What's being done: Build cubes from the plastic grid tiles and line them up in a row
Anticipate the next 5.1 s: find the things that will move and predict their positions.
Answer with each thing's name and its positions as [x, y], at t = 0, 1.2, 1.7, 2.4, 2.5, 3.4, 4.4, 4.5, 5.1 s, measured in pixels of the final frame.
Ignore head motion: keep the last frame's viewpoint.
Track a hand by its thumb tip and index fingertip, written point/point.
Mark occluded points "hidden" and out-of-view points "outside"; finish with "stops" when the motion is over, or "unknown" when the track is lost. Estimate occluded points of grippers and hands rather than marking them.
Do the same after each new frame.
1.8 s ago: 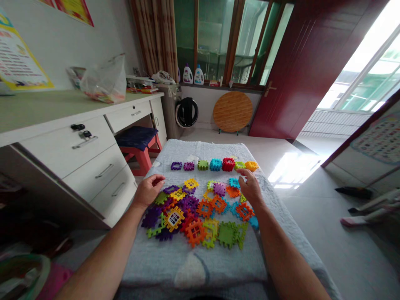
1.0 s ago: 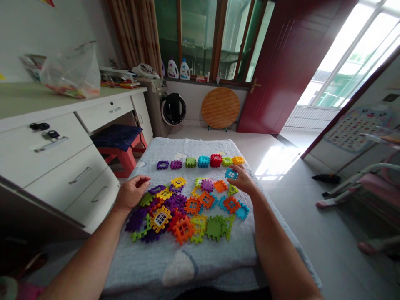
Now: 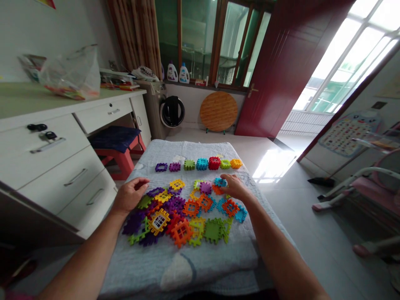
light blue grid tile: [220, 182] [226, 179] stops
orange solid tile: [217, 189] [217, 189] [217, 189] [217, 189] [217, 189] [212, 182] [174, 176] [156, 169] [147, 166]
orange frame tile: [230, 208] [230, 208] [229, 205] [220, 191] [219, 190] [214, 181] [175, 175] [157, 168] [148, 166]
left hand: [149, 185]/[150, 182] [150, 185]/[150, 183] [150, 185]/[150, 183] [151, 185]/[152, 183] [152, 185]/[152, 183] [152, 181]/[152, 178] [172, 184]/[175, 172] [157, 177]/[159, 167] [141, 173]/[148, 166]
right hand: [222, 188]/[220, 179] [224, 180]/[222, 173] [227, 215]/[228, 203] [216, 197]/[223, 188] [217, 197]/[221, 188] [215, 187]/[211, 172] [216, 181]/[218, 164] [225, 175]/[229, 161] [236, 172]/[240, 165]

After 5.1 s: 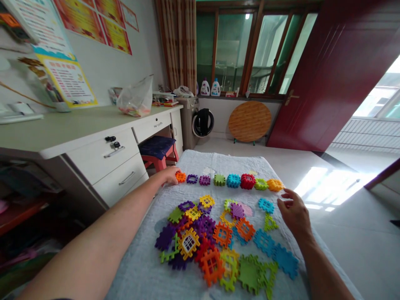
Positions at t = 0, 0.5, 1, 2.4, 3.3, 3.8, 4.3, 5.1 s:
purple solid tile: [237, 210] [237, 210] [237, 210] [237, 210] [245, 207] stops
purple window tile: [206, 226] [206, 226] [206, 226] [206, 226] [206, 226] [206, 223] [228, 205] [244, 205]
left hand: [174, 183]/[180, 176] [176, 183]/[183, 176] [174, 182]/[182, 177] [205, 222]/[214, 211] [201, 210]/[203, 206] [198, 209]/[203, 205] [196, 206]/[199, 203] [196, 205]/[198, 202]
right hand: [278, 198]/[283, 190] [278, 200]/[281, 193] [280, 201]/[282, 195] [254, 208]/[251, 205] [242, 213]/[243, 201] [213, 227]/[211, 218] [233, 204]/[232, 200] [243, 214]/[243, 200]

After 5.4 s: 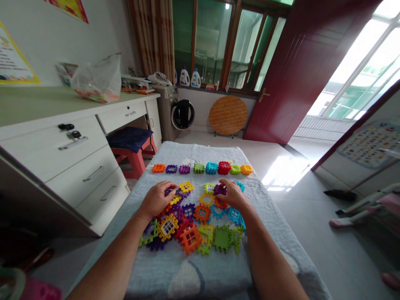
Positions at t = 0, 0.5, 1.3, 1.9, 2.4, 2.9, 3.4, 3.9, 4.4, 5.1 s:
purple solid tile: [220, 190] [205, 192] [205, 195] [206, 195] [192, 173] [188, 168] stops
purple window tile: [220, 188] [205, 191] [205, 193] [206, 193] [192, 172] [188, 167] stops
left hand: [175, 191]/[177, 188] [197, 203]/[200, 186] [203, 201]/[207, 192] [205, 201]/[211, 189] [191, 181]/[196, 167] [184, 173]/[192, 164] [183, 175]/[192, 164] unknown
right hand: [219, 196]/[218, 183] [206, 200]/[203, 178] [221, 186]/[220, 174] [221, 187]/[219, 175] [223, 186]/[221, 174] [223, 185]/[221, 174] [223, 185]/[221, 174] [223, 186]/[221, 174] [227, 180]/[227, 171] [235, 191]/[235, 180]

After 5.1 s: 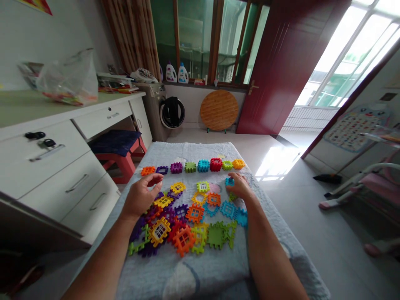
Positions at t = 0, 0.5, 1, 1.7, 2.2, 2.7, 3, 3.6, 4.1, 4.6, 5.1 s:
light blue grid tile: [229, 181] hidden hidden [220, 184] [220, 184] [220, 184] [222, 180] [219, 183] [203, 161] [201, 164] [200, 163]
light blue frame tile: [211, 208] [211, 208] [211, 208] [210, 203] [216, 193] [215, 201] [220, 183] [219, 182] [203, 159] [201, 162] [200, 162]
orange arch frame tile: [214, 199] [213, 200] [204, 196] [201, 194] stops
left hand: [162, 183]/[162, 178] [154, 187]/[154, 183] [155, 187]/[157, 185] [156, 188]/[157, 186] [156, 187]/[157, 185] [159, 191]/[159, 187] stops
right hand: [228, 187]/[228, 175] [213, 199]/[212, 189] [205, 191]/[201, 188] [211, 212]/[207, 197] [218, 195]/[212, 191] [214, 209]/[215, 196] [222, 186]/[220, 177] [220, 189]/[219, 176] [206, 165]/[203, 153] [204, 170]/[199, 155] [203, 169]/[198, 155]

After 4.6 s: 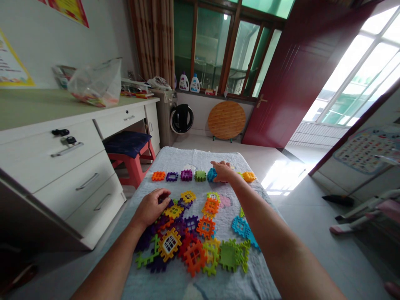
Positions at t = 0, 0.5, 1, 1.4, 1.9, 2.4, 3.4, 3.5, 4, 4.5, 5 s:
light blue window tile: [241, 227] [241, 227] [241, 227] [240, 223] [229, 206] [229, 209] [229, 209] [229, 209] [229, 209] [228, 209] [222, 178]
light blue solid tile: [253, 238] [253, 238] [253, 238] [253, 238] [253, 238] [253, 238] [245, 206] [241, 213] [240, 210] [228, 207] [222, 176]
right hand: [215, 181]/[211, 164] [214, 180]/[210, 164] [235, 200]/[230, 191] [241, 233]/[237, 220] [233, 204]/[228, 206] [240, 205]/[235, 200] [246, 209]/[244, 206] [241, 214]/[240, 209] [238, 219]/[236, 204] [228, 218]/[226, 201] [224, 185]/[222, 169]

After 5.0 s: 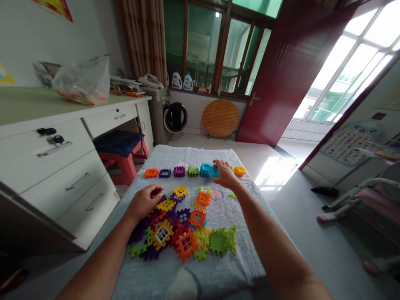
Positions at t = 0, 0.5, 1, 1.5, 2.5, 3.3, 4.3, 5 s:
light blue window tile: [213, 172] [205, 166] stops
light blue solid tile: [213, 171] [205, 164] stops
orange square frame tile: [198, 218] [198, 218] [198, 218] [198, 218] [197, 217] [207, 199] hidden hidden
orange four-pane window tile: [186, 244] [186, 244] [186, 244] [186, 244] [187, 244] [212, 216] [217, 224] [217, 224]
lime green solid tile: [218, 241] [218, 241] [218, 241] [218, 241] [210, 233] hidden hidden hidden
yellow tile with white window: [162, 234] [162, 234] [162, 234] [162, 234] [164, 234] [188, 222] [176, 213] [176, 213]
red window tile: [179, 233] [179, 233] [179, 233] [179, 233] [179, 233] [195, 224] [192, 223] [192, 223]
left hand: [164, 194]/[163, 191] [164, 193]/[164, 190] [163, 193]/[163, 190] [163, 190]/[162, 189] [172, 255]/[170, 210] [197, 229]/[193, 204] [174, 199]/[176, 194] [187, 193]/[181, 186]
right hand: [215, 179]/[213, 164] [210, 170]/[204, 157] [209, 173]/[203, 158] [212, 185]/[209, 166] [206, 240]/[200, 215] [215, 220]/[206, 209] [209, 190]/[208, 187] [209, 196]/[209, 187]

